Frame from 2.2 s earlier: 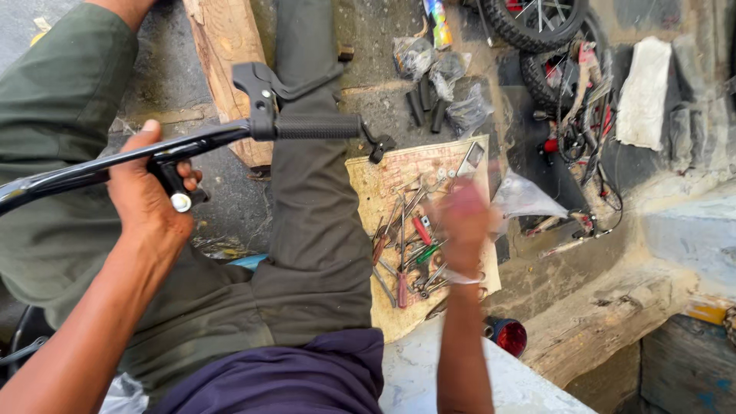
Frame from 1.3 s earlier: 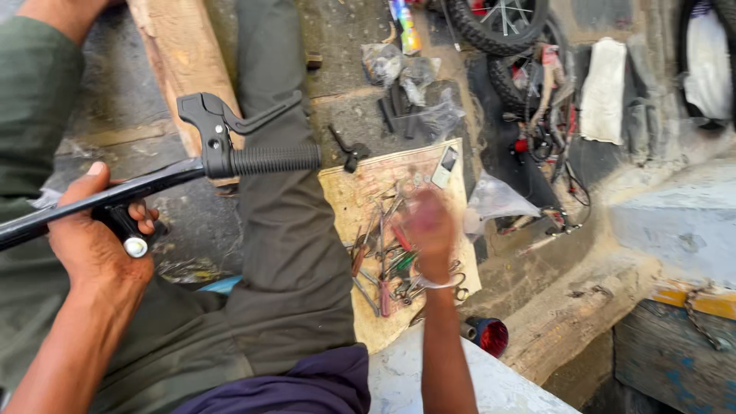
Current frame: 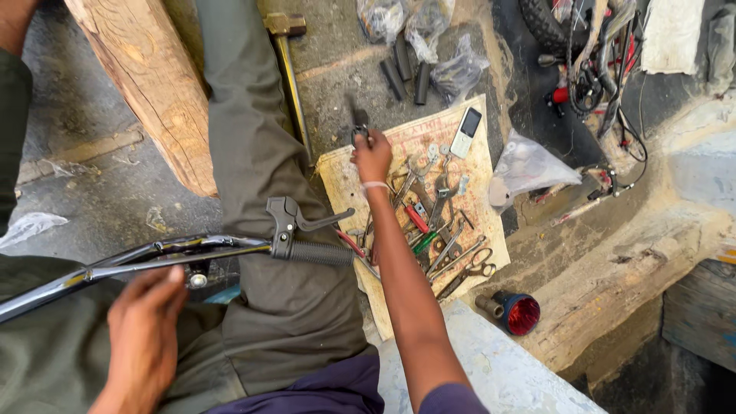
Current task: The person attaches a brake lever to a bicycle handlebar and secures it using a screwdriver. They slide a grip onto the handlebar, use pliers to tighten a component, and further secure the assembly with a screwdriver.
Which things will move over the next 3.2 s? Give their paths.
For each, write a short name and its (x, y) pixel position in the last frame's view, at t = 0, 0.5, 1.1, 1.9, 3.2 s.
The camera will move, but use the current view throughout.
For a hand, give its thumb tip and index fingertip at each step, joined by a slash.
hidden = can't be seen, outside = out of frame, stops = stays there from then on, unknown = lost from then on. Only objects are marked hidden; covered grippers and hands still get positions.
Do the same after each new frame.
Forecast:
black bicycle handlebar: (173, 251) (173, 251) (150, 235) (127, 261) (148, 155)
black brake lever: (360, 129) (335, 241) outside outside hidden
left hand: (172, 273)/(171, 265) (286, 284)/(277, 254) outside outside unknown
right hand: (357, 136)/(366, 131) (340, 252)/(343, 220) (118, 314)/(93, 282) (88, 325)/(85, 296) (50, 118)/(4, 51)

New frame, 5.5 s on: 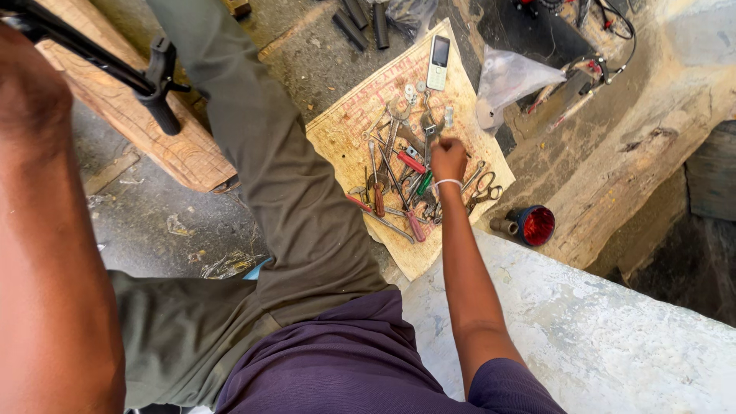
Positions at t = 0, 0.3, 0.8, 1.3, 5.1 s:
black bicycle handlebar: (86, 48) (113, 54) (31, 92) outside hidden
left hand: outside outside/(76, 1) outside outside unknown
right hand: (435, 143)/(441, 142) (415, 162)/(419, 162) (339, 63)/(352, 47) (338, 65)/(340, 19) (340, 179)/(345, 172)

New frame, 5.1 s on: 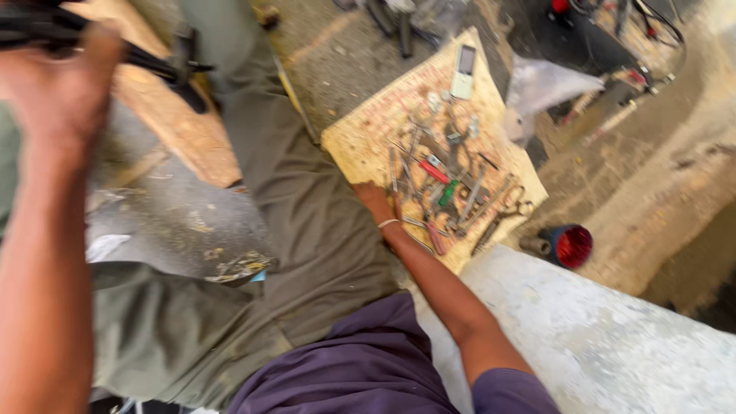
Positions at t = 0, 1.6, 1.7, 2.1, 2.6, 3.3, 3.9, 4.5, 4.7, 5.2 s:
black bicycle handlebar: hidden (97, 45) (89, 30) (83, 55) (100, 30) (102, 37) (124, 47) (98, 38) (115, 63) outside
pliers with pink-red handles: hidden hidden outside outside outside outside outside (170, 1) (175, 18) (312, 81)

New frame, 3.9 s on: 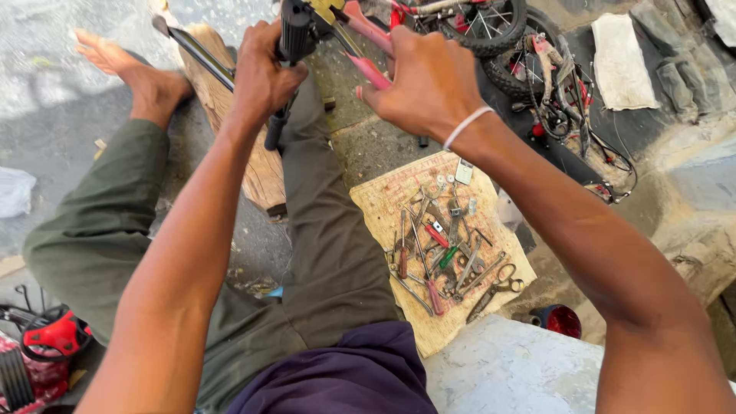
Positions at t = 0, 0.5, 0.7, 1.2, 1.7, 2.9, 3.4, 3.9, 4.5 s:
black bicycle handlebar: (282, 86) (271, 79) (278, 91) (189, 89) (165, 207) (210, 234) (217, 235) (217, 222) (194, 214)
black brake lever: (313, 25) hidden hidden hidden (230, 144) (299, 279) (308, 280) (187, 199) (168, 175)
black ribbed rubber grip: (296, 28) (278, 34) (281, 44) (103, 51) (194, 179) (277, 329) (289, 331) (139, 242) (102, 206)
pliers with pink-red handles: (348, 32) (352, 47) (354, 53) (383, 129) (405, 256) (405, 256) (405, 256) (405, 256) hidden
left hand: (294, 67)/(290, 45) (289, 57)/(278, 35) (292, 64)/(283, 41) (194, 54)/(179, 61) (227, 157)/(195, 161) (269, 240)/(245, 262) (277, 242)/(255, 261) (210, 214)/(180, 201) (156, 183)/(153, 189)
right hand: (365, 51)/(402, 31) (356, 77)/(380, 44) (361, 82)/(394, 56) (368, 162)/(392, 138) (384, 200)/(398, 183) (312, 281)/(306, 254) (310, 287)/(316, 262) (432, 166)/(439, 156) (387, 250)/(395, 252)

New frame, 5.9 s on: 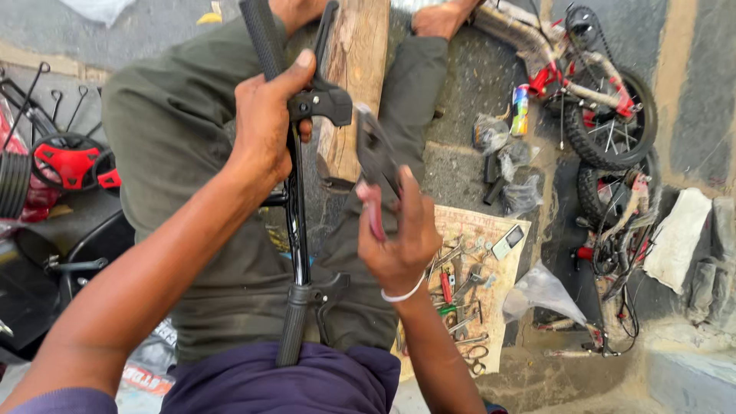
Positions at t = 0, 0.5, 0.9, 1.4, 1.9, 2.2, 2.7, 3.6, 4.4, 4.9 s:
black bicycle handlebar: (296, 207) (279, 121) (358, 114) (379, 114) (363, 122) (370, 120) (374, 120) (374, 120) (348, 183) (306, 239)
black brake lever: (322, 101) (255, 40) (301, 40) (313, 39) (296, 79) (297, 75) (296, 87) (309, 67) (236, 143) hidden
black ribbed rubber grip: (265, 37) (233, 31) (209, 27) (247, 69) (237, 94) (246, 83) (245, 99) (260, 101) (199, 199) (226, 299)
pliers with pink-red handles: (377, 167) (446, 270) (433, 281) stops
left hand: (306, 54)/(309, 84) (253, 16)/(248, 18) (289, 14)/(285, 17) (286, 31)/(311, 35) (336, 63)/(344, 7) (333, 77)/(318, 51) (317, 85)/(306, 76) (494, 100)/(455, 126) (381, 209)/(375, 152) (375, 216)/(367, 207)
right hand: (373, 196)/(407, 167) (427, 280)/(451, 286) (465, 210)/(494, 198) (454, 160)/(476, 163) (455, 160)/(469, 163) (460, 156)/(474, 162) (465, 152)/(479, 165) (476, 170)/(485, 164) (448, 211)/(460, 202) (459, 208)/(440, 191)

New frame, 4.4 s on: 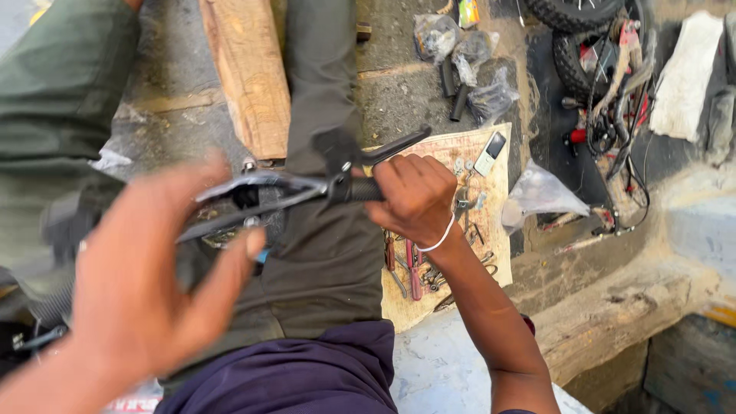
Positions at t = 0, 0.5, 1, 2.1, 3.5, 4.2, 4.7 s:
black bicycle handlebar: (247, 201) (221, 280) (217, 285) (207, 288) (224, 276) (204, 269) (205, 287)
black brake lever: (75, 219) hidden hidden hidden hidden (145, 359) (128, 377)
black ribbed rubber grip: (52, 301) (142, 384) (148, 377) (138, 398) (188, 373) (186, 383) (169, 395)
pliers with pink-red handles: (412, 255) (412, 255) (412, 255) (438, 217) (441, 234) (413, 230) (413, 230)
screwdriver with pink handle: (415, 278) (415, 278) (415, 278) (415, 278) (415, 278) (438, 296) (408, 284)
left hand: (257, 244)/(219, 183) (294, 224)/(288, 214) (300, 237)/(281, 225) (259, 190)/(264, 208) (275, 222)/(264, 210) (254, 203)/(235, 192) (274, 207)/(251, 180)
right hand: (376, 188)/(383, 177) (381, 186)/(360, 169) (400, 182)/(381, 176) (438, 219)/(430, 219) (425, 254)/(446, 251) (439, 314)/(442, 307) (423, 316)/(423, 275)

